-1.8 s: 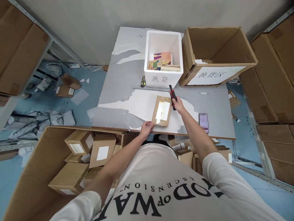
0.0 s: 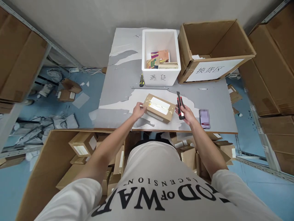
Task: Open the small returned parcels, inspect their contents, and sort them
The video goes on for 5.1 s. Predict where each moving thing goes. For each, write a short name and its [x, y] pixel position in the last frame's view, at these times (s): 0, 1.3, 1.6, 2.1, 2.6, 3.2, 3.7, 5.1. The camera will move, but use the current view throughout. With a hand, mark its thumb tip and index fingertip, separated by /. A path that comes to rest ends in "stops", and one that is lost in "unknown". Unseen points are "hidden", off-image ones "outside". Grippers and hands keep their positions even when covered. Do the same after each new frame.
red and black utility knife: [181, 106] [183, 115] [184, 114] [187, 123] [192, 120] [183, 114] [175, 120] [175, 120]
left hand: [146, 107]/[143, 105] [161, 119]/[155, 104] [161, 120]/[155, 104] [161, 119]/[155, 104] [159, 113]/[156, 104] [159, 120]/[158, 114] [160, 124]/[158, 113] [154, 122]/[155, 112]
right hand: [180, 105]/[179, 104] [183, 118]/[183, 112] [184, 119]/[183, 112] [185, 126]/[183, 119] [190, 126]/[192, 118] [180, 123]/[183, 115] [167, 112]/[166, 103] [166, 101]/[163, 99]

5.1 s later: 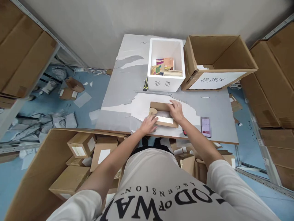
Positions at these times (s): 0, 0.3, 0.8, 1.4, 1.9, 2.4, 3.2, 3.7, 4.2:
left hand: [157, 127]/[158, 118] [150, 126]/[152, 109] [151, 123]/[153, 110] [147, 118]/[153, 110] [158, 120]/[158, 121] [159, 128]/[153, 112] [155, 126]/[150, 108] stops
right hand: [170, 108]/[166, 105] [160, 124]/[161, 112] [162, 126]/[158, 122] [168, 131]/[160, 126] [171, 122]/[170, 123] [171, 126]/[180, 117] [173, 120]/[175, 111] unknown

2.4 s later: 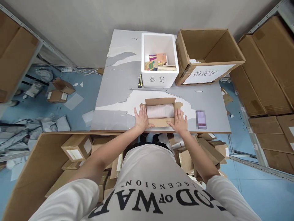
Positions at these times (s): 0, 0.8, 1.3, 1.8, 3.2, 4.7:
small cardboard parcel with white label: [160, 113] [160, 111] [161, 110] [161, 109] [156, 97] [156, 97]
white foam wrapping sheet: [160, 111] [159, 110] [158, 110] [157, 111] [167, 107] [129, 122]
pink booklet with colorful cover: hidden hidden hidden [152, 110] [165, 104] [165, 109]
left hand: [156, 123]/[150, 108] [153, 122]/[146, 105] [153, 123]/[148, 105] [152, 123]/[148, 106] [156, 111]/[152, 105] [125, 116]/[117, 114]
right hand: [168, 121]/[176, 111] [169, 114]/[171, 106] unknown

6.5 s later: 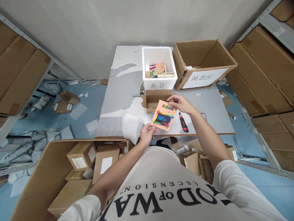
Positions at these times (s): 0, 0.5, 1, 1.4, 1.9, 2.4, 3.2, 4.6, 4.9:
white foam wrapping sheet: [132, 126] [132, 126] [132, 126] [132, 126] [132, 126] [132, 126] [132, 126] [128, 119] [132, 116]
pink booklet with colorful cover: [164, 115] [164, 118] [166, 118] [163, 115] [163, 117] [162, 117] [159, 115] [163, 73] [165, 73]
left hand: [156, 125]/[155, 126] [156, 127]/[152, 125] [158, 131]/[153, 125] [157, 128]/[158, 129] [157, 128]/[157, 129] [153, 125]/[150, 123] [156, 125]/[157, 128] [137, 129]/[130, 122] [142, 122]/[140, 118]
right hand: [168, 104]/[167, 103] [169, 107]/[168, 107] [173, 109]/[170, 108] [168, 106]/[167, 107] [168, 107]/[166, 106] [169, 106]/[166, 107] [162, 104]/[159, 104] [169, 72]/[174, 70] [172, 73]/[176, 70]

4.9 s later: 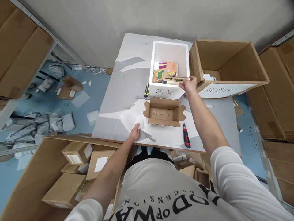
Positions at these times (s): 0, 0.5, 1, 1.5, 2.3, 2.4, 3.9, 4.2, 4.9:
small cardboard parcel with white label: [164, 112] [164, 113] [163, 116] [162, 126] [162, 125] [162, 124] [163, 132] [163, 132] hidden
red and black utility knife: [186, 136] [186, 136] [186, 136] [186, 136] [186, 136] [186, 136] [186, 132] [189, 131] [159, 129]
white foam wrapping sheet: [132, 120] [138, 117] [138, 117] [149, 138] [149, 139] [149, 139] [149, 142] [148, 142] hidden
left hand: [142, 129]/[141, 125] [150, 125]/[151, 121] [151, 131]/[150, 127] [147, 135]/[146, 136] [148, 135]/[149, 133] [148, 135]/[148, 133] [154, 134]/[147, 131] [154, 134]/[147, 132] unknown
right hand: [185, 82]/[191, 78] [172, 126]/[172, 122] [172, 132]/[172, 126] [175, 136]/[172, 137] [172, 139]/[171, 135] [173, 139]/[171, 135] [184, 136]/[184, 134] [189, 135]/[192, 129] [164, 136]/[156, 130]

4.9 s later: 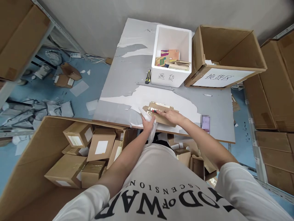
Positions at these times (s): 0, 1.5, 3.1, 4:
small cardboard parcel with white label: hidden [163, 114] [223, 192] hidden
red and black utility knife: [159, 112] [188, 119] stops
white foam wrapping sheet: hidden [150, 126] hidden [190, 166]
right hand: [164, 116]/[157, 111] [186, 125]/[189, 120] [217, 205]/[223, 208] [193, 128]/[200, 121]

